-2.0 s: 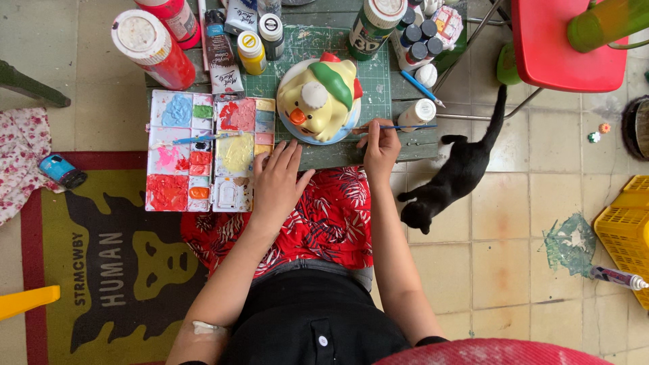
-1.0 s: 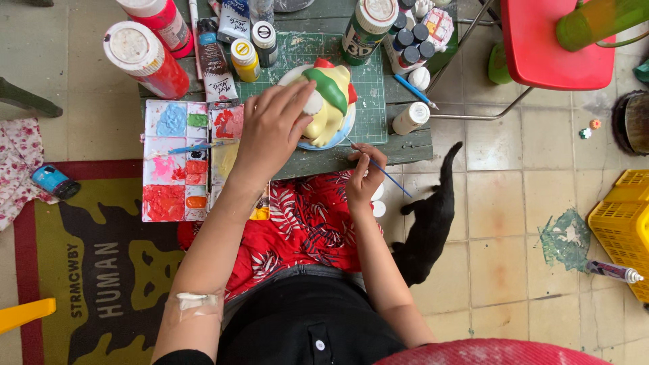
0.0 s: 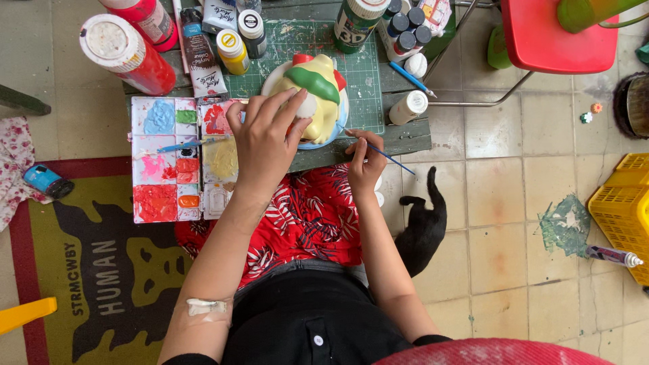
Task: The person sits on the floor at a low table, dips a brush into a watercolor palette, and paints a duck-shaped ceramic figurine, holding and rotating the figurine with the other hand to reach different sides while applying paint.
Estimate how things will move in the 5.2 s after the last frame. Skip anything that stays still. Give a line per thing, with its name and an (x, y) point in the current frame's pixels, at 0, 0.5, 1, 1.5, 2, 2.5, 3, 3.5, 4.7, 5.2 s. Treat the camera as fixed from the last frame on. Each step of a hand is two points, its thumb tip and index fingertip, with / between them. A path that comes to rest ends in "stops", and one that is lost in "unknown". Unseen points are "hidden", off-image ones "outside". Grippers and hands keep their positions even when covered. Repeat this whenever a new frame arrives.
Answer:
thin blue paintbrush: (377, 150) (374, 149) (373, 150) (373, 152) (373, 152) (374, 155) (382, 151) (386, 149) (384, 123) (387, 124)
left hand: (308, 123)/(302, 93) (308, 122)/(301, 92) (307, 121)/(301, 92) (306, 121)/(300, 92) (306, 121)/(300, 92) (306, 121)/(300, 91) (305, 121)/(300, 91) (315, 116)/(302, 91) (309, 90)/(293, 68) (301, 111)/(285, 72)
right hand: (362, 133)/(357, 129) (359, 132)/(355, 127) (358, 133)/(353, 127) (358, 134)/(353, 129) (357, 136)/(352, 131) (358, 138)/(351, 135) (365, 134)/(359, 131) (369, 132)/(361, 131) (363, 108)/(358, 110) (370, 110)/(366, 111)

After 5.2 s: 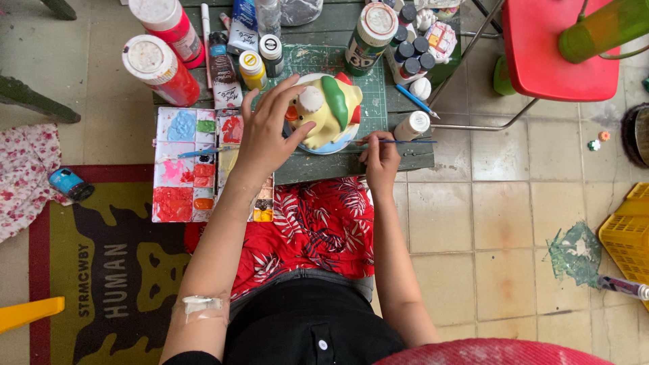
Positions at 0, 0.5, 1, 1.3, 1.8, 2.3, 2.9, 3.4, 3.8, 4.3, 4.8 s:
thin blue paintbrush: (392, 142) (374, 157) (226, 105) (226, 106) (345, 164) (389, 146) (387, 145) (389, 146) (389, 144) (392, 143) (397, 156)
left hand: (311, 125)/(298, 90) (204, 187)/(198, 187) (195, 192)/(189, 186) (197, 194)/(190, 189) (239, 190)/(237, 184) (319, 184)/(296, 162) stops
right hand: (376, 128)/(372, 129) (352, 149)/(348, 148) (212, 105)/(221, 100) (207, 104)/(216, 100) (327, 153)/(326, 151) (381, 130)/(377, 129) (376, 134)/(372, 133) (380, 134)/(376, 133) (378, 133)/(373, 132) (385, 132)/(381, 132) (390, 143)/(385, 138)

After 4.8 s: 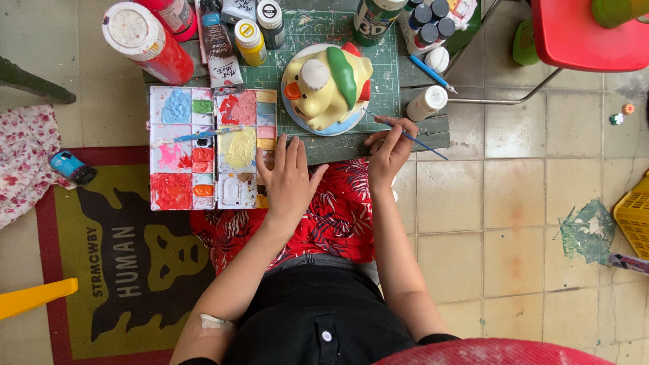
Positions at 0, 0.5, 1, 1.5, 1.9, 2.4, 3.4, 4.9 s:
thin blue paintbrush: (408, 136) (395, 139) (394, 140) (402, 132) (398, 134) (401, 133) (383, 146) (410, 142)
left hand: (325, 166)/(298, 145) (325, 166)/(298, 144) (325, 166)/(297, 145) (324, 166)/(298, 145) (324, 167)/(298, 145) (324, 167)/(298, 145) (327, 166)/(301, 143) (352, 85)/(326, 79)
right hand: (401, 121)/(395, 117) (388, 124)/(384, 119) (386, 126)/(381, 123) (396, 118)/(392, 116) (392, 121)/(387, 117) (394, 119)/(388, 116) (377, 132)/(372, 126) (402, 120)/(401, 117)

